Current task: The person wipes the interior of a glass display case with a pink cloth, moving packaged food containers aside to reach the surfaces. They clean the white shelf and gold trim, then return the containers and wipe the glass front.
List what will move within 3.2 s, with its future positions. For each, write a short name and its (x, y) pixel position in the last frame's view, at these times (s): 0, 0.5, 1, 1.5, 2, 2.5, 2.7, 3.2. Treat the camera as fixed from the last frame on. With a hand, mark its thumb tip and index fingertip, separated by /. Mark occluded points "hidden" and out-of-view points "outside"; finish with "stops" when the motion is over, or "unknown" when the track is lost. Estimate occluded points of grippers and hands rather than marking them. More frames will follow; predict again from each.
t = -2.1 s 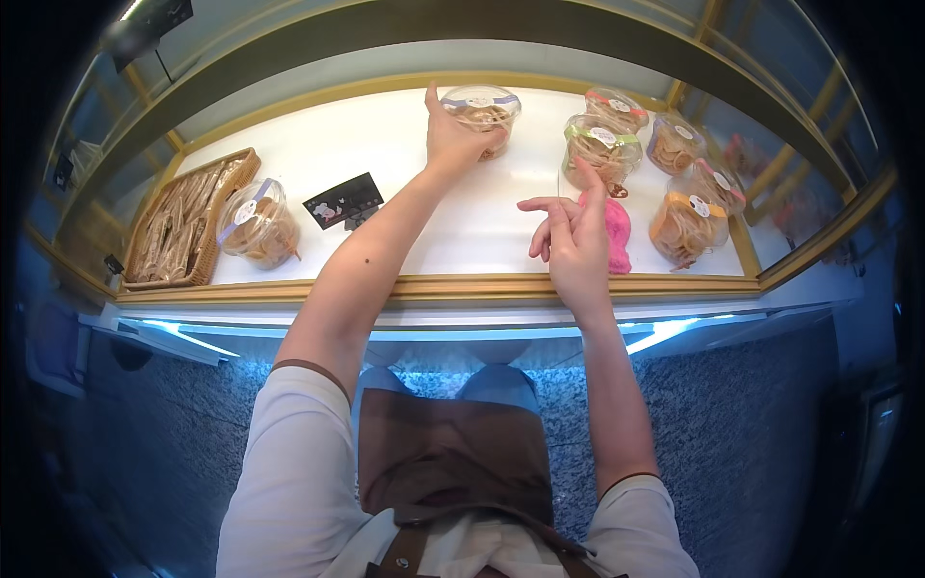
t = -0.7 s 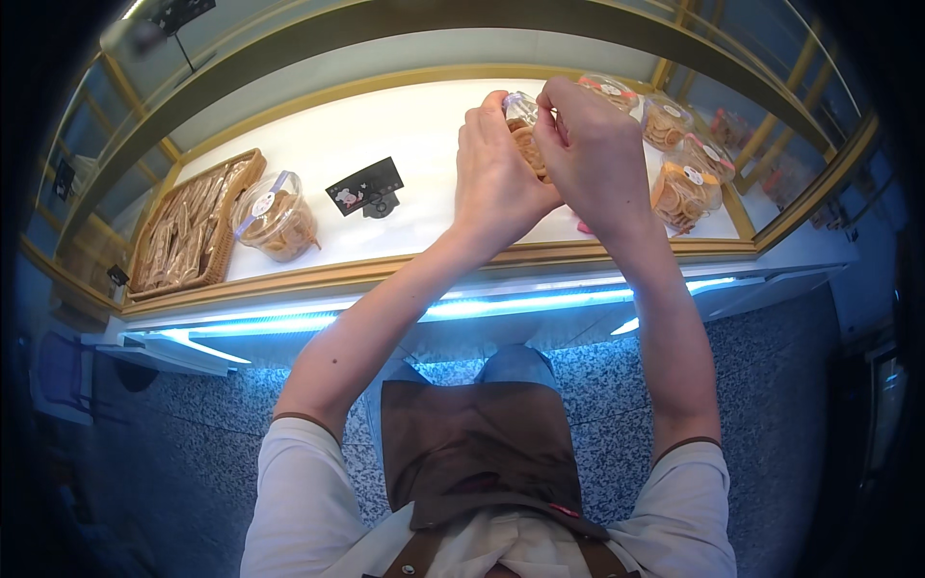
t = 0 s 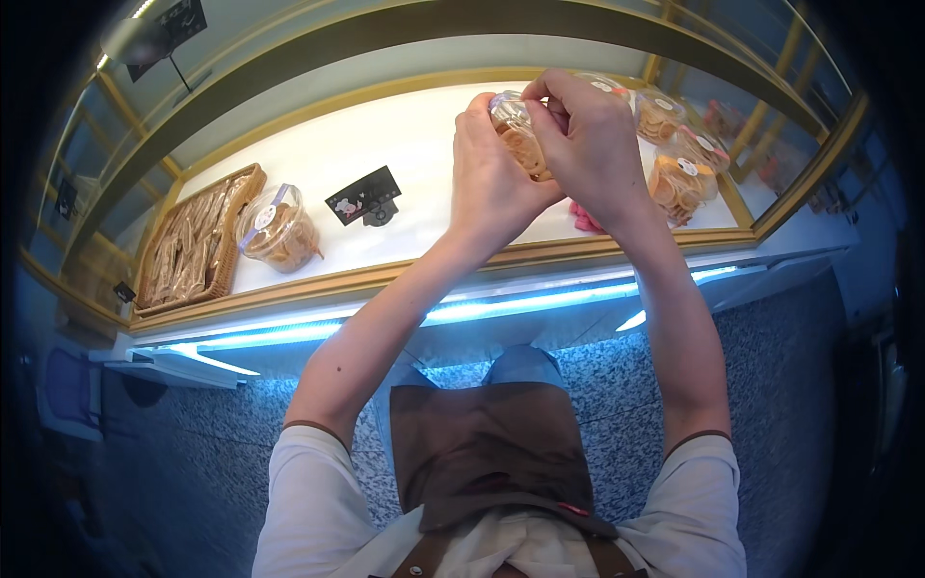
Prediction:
clear cookie tub with purple band: (519, 134) (520, 129) (532, 139) (529, 141) (525, 132) (542, 127) (551, 128) (535, 158)
left hand: (574, 177)/(492, 96) (565, 174)/(489, 92) (576, 187)/(496, 89) (577, 194)/(492, 94) (571, 188)/(487, 90) (567, 193)/(486, 85) (569, 198)/(487, 85) (548, 212)/(477, 132)
right hand: (532, 103)/(539, 100) (550, 101)/(549, 98) (574, 140)/(573, 135) (561, 145)/(574, 140) (558, 139)/(563, 132) (591, 144)/(590, 140) (633, 143)/(626, 139) (593, 241)/(596, 230)

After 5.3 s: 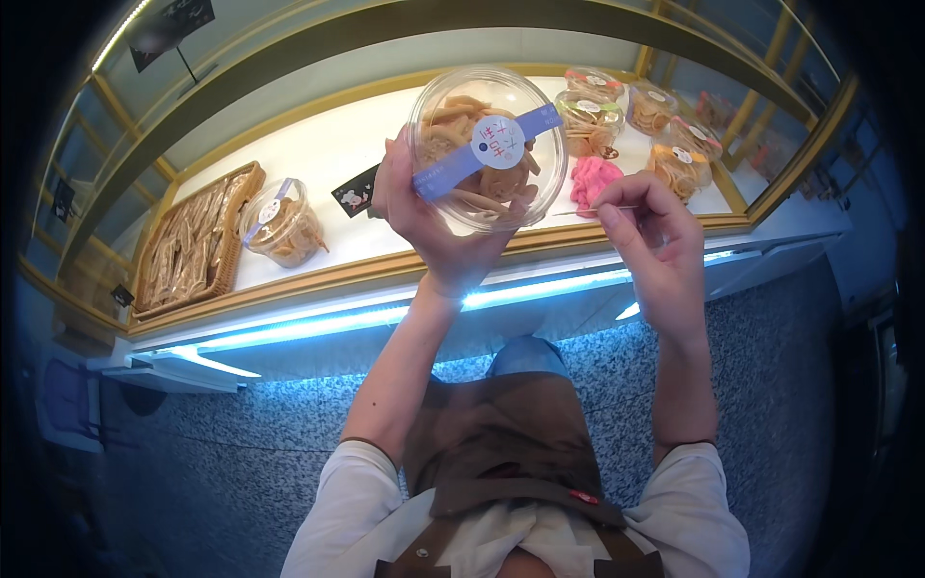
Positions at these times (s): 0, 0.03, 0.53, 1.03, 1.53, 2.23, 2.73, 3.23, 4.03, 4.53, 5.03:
clear cookie tub with purple band: (486, 149) (482, 149) (498, 157) (509, 168) (463, 96) (416, 98) (445, 101) (445, 109) stops
clear cookie tub with purple band: (283, 223) (283, 223) (283, 223) (283, 223) (283, 223) (283, 223) (283, 223) (283, 223) (283, 223) (250, 227) (244, 233)
pink cloth: (593, 185) (593, 185) (593, 185) (593, 185) (602, 188) (503, 136) (507, 214) (562, 196) (567, 193) (380, 141) (378, 190)
small black price sign on stand: (357, 192) (357, 192) (357, 192) (357, 192) (357, 192) (357, 192) (357, 192) (372, 187) (504, 136) stops
thin wooden toothpick: (574, 212) (576, 208) (552, 187) hidden hidden hidden (504, 190) hidden hidden hidden hidden
left hand: (534, 195)/(413, 154) (534, 195)/(407, 151) (538, 197)/(429, 128) (496, 179)/(475, 136) (461, 86)/(419, 89) (433, 88)/(392, 85) (463, 98)/(411, 80) (403, 169)/(383, 158) (403, 127)/(384, 108) (304, 248)/(250, 187) (301, 238)/(255, 198)
right hand: (599, 216)/(596, 211) (600, 213)/(597, 208) (583, 192)/(581, 185) (642, 177)/(635, 171) (625, 179)/(613, 172) (503, 146)/(512, 146) (526, 210)/(501, 198) (579, 197)/(565, 184) (573, 192)/(563, 182) (378, 132)/(386, 142) (374, 196)/(363, 185)

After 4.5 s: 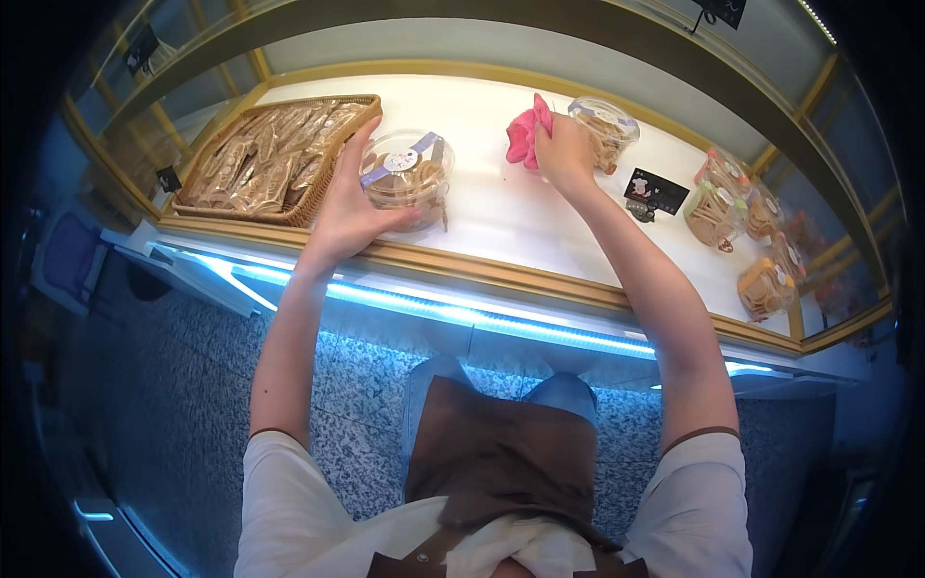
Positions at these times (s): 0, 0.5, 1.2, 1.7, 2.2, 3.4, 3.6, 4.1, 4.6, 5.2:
clear cookie tub with purple band: (408, 176) (383, 176) (372, 175) (390, 159) (373, 151) (314, 133) (322, 136) (420, 122) (473, 103) (478, 94)
pink cloth: (528, 136) (501, 184) (671, 303) (689, 468) (690, 254) (385, 198) (432, 233) (620, 274) (676, 282) (674, 280)
left hand: (423, 215)/(383, 122) (420, 202)/(381, 136) (386, 184)/(360, 135) (363, 165)/(346, 134) (355, 161)/(333, 128) (332, 144)/(285, 136) (338, 146)/(291, 133) (435, 131)/(391, 95) (467, 118)/(454, 72) (739, 220)/(727, 169)
right hand: (534, 128)/(535, 140) (505, 190)/(495, 172) (682, 320)/(663, 292) (706, 451)/(696, 452) (733, 218)/(714, 212) (400, 201)/(375, 194) (461, 239)/(427, 238) (646, 281)/(625, 280) (695, 286)/(685, 279) (684, 285)/(684, 278)

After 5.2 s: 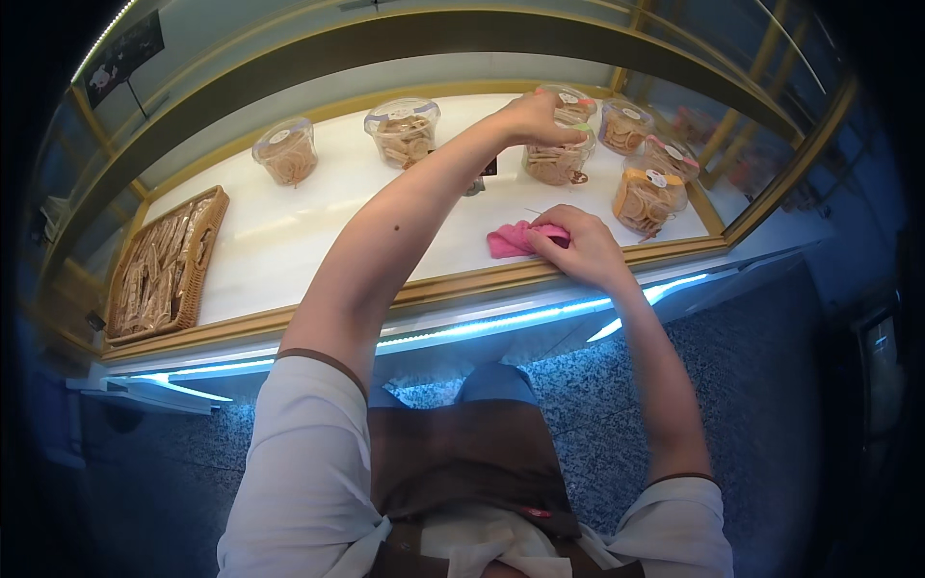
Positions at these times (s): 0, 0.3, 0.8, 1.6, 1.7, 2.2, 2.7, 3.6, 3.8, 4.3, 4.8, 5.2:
clear cookie tub with green band: (558, 153) (562, 152) (592, 142) (643, 198) (645, 199) (650, 198) (695, 241) (613, 302) (616, 300) (644, 302) (618, 306) (599, 295)
pink cloth: (522, 238) (526, 241) (553, 241) stops
thin wooden toothpick: (535, 211) (541, 209) (573, 204) (591, 238) (593, 239) (594, 251) (596, 298) hidden hidden hidden hidden hidden
left hand: (583, 146)/(559, 102) (574, 169)/(563, 110) (609, 149)/(563, 100) (659, 234)/(609, 128) (661, 235)/(609, 128) (666, 227)/(614, 125) (708, 272)/(661, 161) (580, 367)/(618, 230) (595, 363)/(609, 232) (632, 371)/(619, 225) (610, 393)/(598, 241) (618, 376)/(559, 226)
right hand: (534, 239)/(539, 231) (539, 232)/(540, 225) (568, 229)/(559, 218) (590, 263)/(592, 255) (590, 265)/(591, 255) (599, 274)/(596, 275) (606, 326)/(601, 316) (651, 315)/(645, 311) (642, 315)/(630, 295) (656, 312)/(640, 278) (651, 320)/(639, 297) (650, 333)/(638, 321)

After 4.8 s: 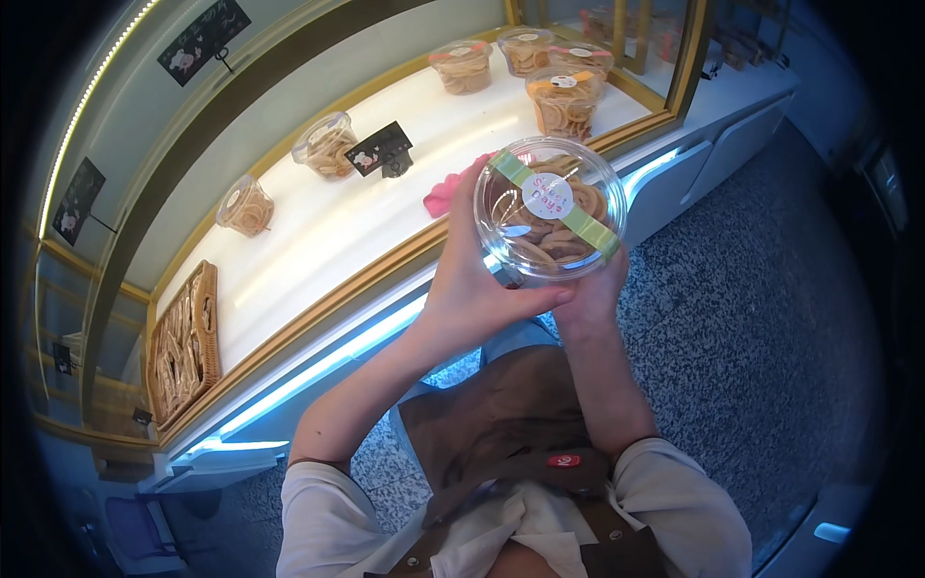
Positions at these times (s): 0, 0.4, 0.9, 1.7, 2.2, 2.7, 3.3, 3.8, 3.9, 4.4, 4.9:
clear cookie tub with green band: (549, 210) (517, 206) (419, 234) (251, 243) (264, 249) stops
thin wooden toothpick: hidden hidden (547, 194) (523, 178) (500, 100) (478, 139) stops
left hand: (567, 298)/(489, 157) (566, 276)/(453, 162) (339, 255)/(434, 207) (271, 231)/(237, 241) (288, 258)/(224, 250) (278, 252)/(247, 215) (266, 219)/(245, 208) (292, 141)/(284, 134) (326, 109)/(315, 102) (477, 72)/(434, 42) (455, 70)/(414, 47)
right hand: (604, 212)/(584, 195) (599, 224)/(581, 216) (573, 231)/(555, 238) (546, 192)/(538, 199) (519, 113)/(515, 124) (495, 141)/(500, 145) (494, 143)/(502, 148) (495, 143)/(502, 148) (498, 141)/(503, 146) (492, 150)/(500, 152) (486, 158)/(493, 156)

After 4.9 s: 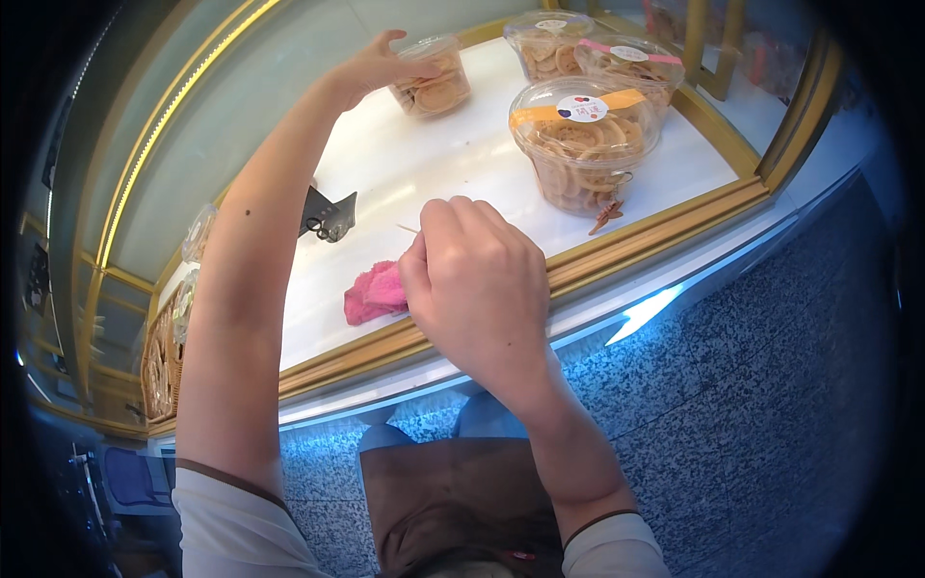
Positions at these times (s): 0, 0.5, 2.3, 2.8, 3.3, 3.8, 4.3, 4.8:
clear cookie tub with coral band: (429, 78) (401, 87) (368, 82) stops
clear cookie tub with pink band: (630, 69) (630, 69) (675, 29) (586, 301) (183, 396) (146, 356) (120, 350) (103, 374)
thin wooden toothpick: (408, 228) (412, 230) hidden hidden (46, 354) (92, 440) hidden hidden
left hand: (439, 74)/(399, 41) (426, 84)/(396, 44) outside (263, 110)/(449, 107) (157, 400)/(236, 191) (196, 387)/(184, 210) (201, 369)/(169, 204) (240, 381)/(128, 223)
right hand: (422, 250)/(434, 248) (428, 241)/(442, 244) (823, 179)/(800, 165) (822, 254)/(765, 215) unknown

